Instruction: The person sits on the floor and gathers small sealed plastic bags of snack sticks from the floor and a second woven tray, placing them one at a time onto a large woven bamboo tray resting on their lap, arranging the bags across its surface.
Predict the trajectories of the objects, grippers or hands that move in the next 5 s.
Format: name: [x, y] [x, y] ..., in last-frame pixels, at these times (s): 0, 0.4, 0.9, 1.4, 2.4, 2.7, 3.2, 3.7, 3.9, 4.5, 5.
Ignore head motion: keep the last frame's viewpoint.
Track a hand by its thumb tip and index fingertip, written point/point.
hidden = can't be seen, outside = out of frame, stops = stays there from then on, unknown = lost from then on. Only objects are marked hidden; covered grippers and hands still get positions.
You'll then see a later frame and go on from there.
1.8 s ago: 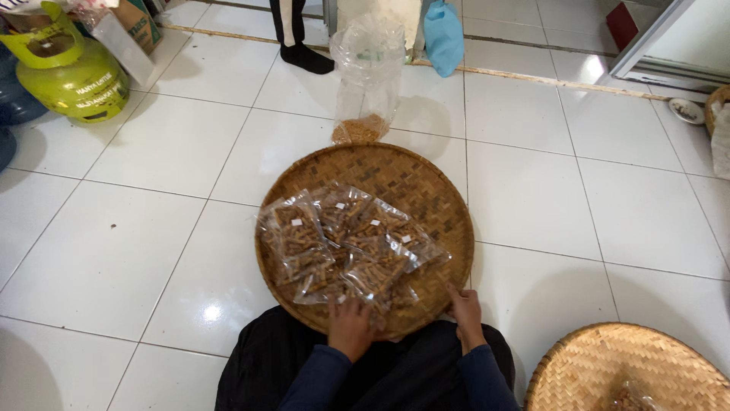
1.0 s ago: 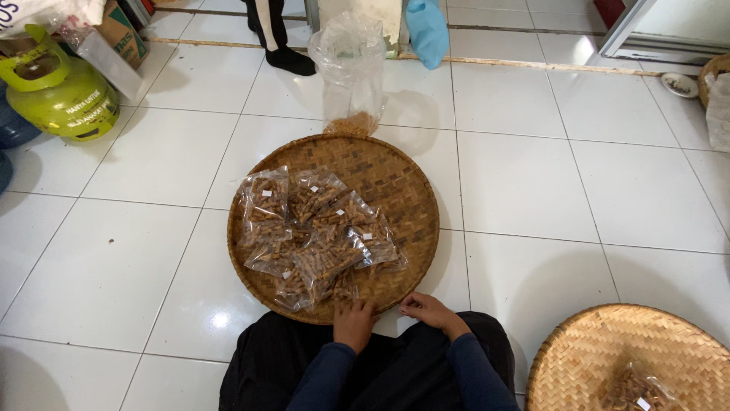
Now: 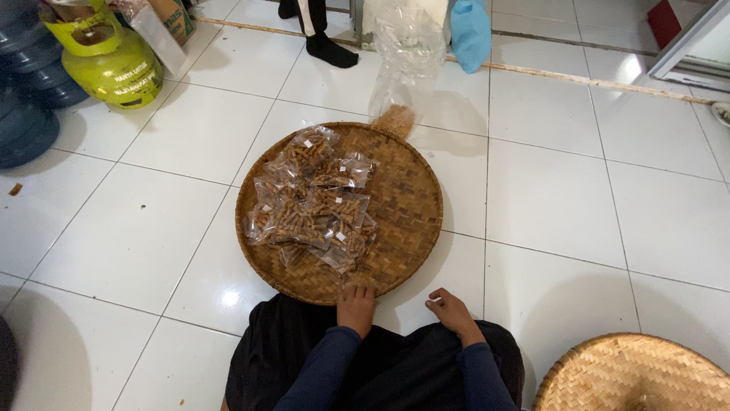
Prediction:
dark woven bamboo tray with snack bags: [339, 213] [330, 204] [309, 192] [307, 198] [268, 119] [268, 119] [268, 119] [268, 119] hidden hidden hidden
left hand: [376, 302]/[370, 285] [333, 291]/[334, 277] [363, 289]/[358, 263] [367, 298]/[357, 265] [323, 295]/[312, 273] [292, 289]/[278, 295] [296, 287]/[274, 294] [296, 270]/[282, 285] [297, 263]/[276, 274] [303, 264]/[281, 271] [297, 269]/[275, 274]
right hand: [425, 301]/[430, 296] [424, 304]/[429, 300] [422, 306]/[427, 302] [426, 320]/[430, 316] [414, 319]/[420, 314] [412, 312]/[418, 307] [411, 301]/[416, 297] [397, 302]/[401, 301] [391, 308]/[394, 302] [432, 314]/[437, 305] outside

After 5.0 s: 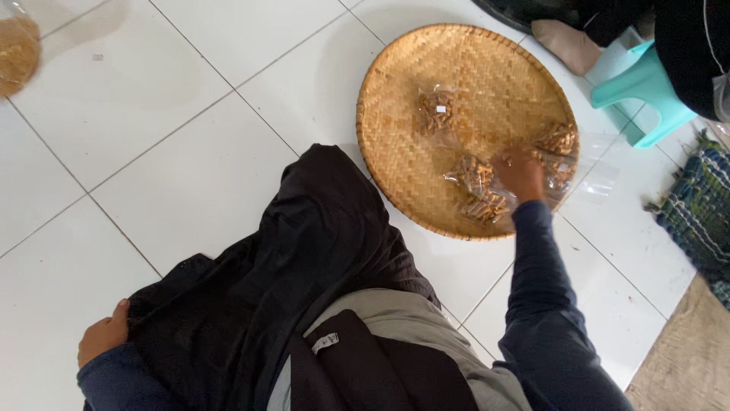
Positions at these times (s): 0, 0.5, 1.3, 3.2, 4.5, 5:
small clear bag of snack sticks: [510, 192] [513, 191] [491, 198] [402, 157] [427, 119] [427, 119]
right hand: [487, 159]/[500, 148] [503, 172]/[510, 174] [489, 173]/[476, 177] [382, 175]/[389, 159] [349, 163]/[350, 131] [401, 212]/[389, 187]

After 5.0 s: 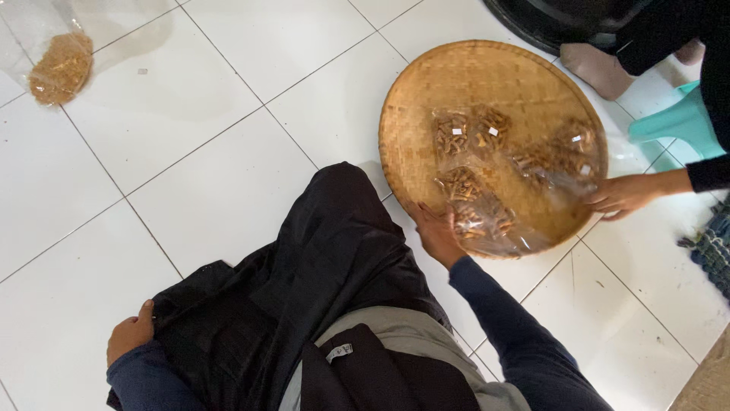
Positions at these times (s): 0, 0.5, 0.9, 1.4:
light woven bamboo tray: [493, 148] [489, 139] [487, 132] [487, 132]
left hand: [149, 298]/[143, 324] [151, 294]/[143, 317] [158, 288]/[156, 303] outside
right hand: [420, 229]/[409, 202] [487, 247]/[482, 231] [393, 243]/[391, 232] [382, 211]/[383, 200]

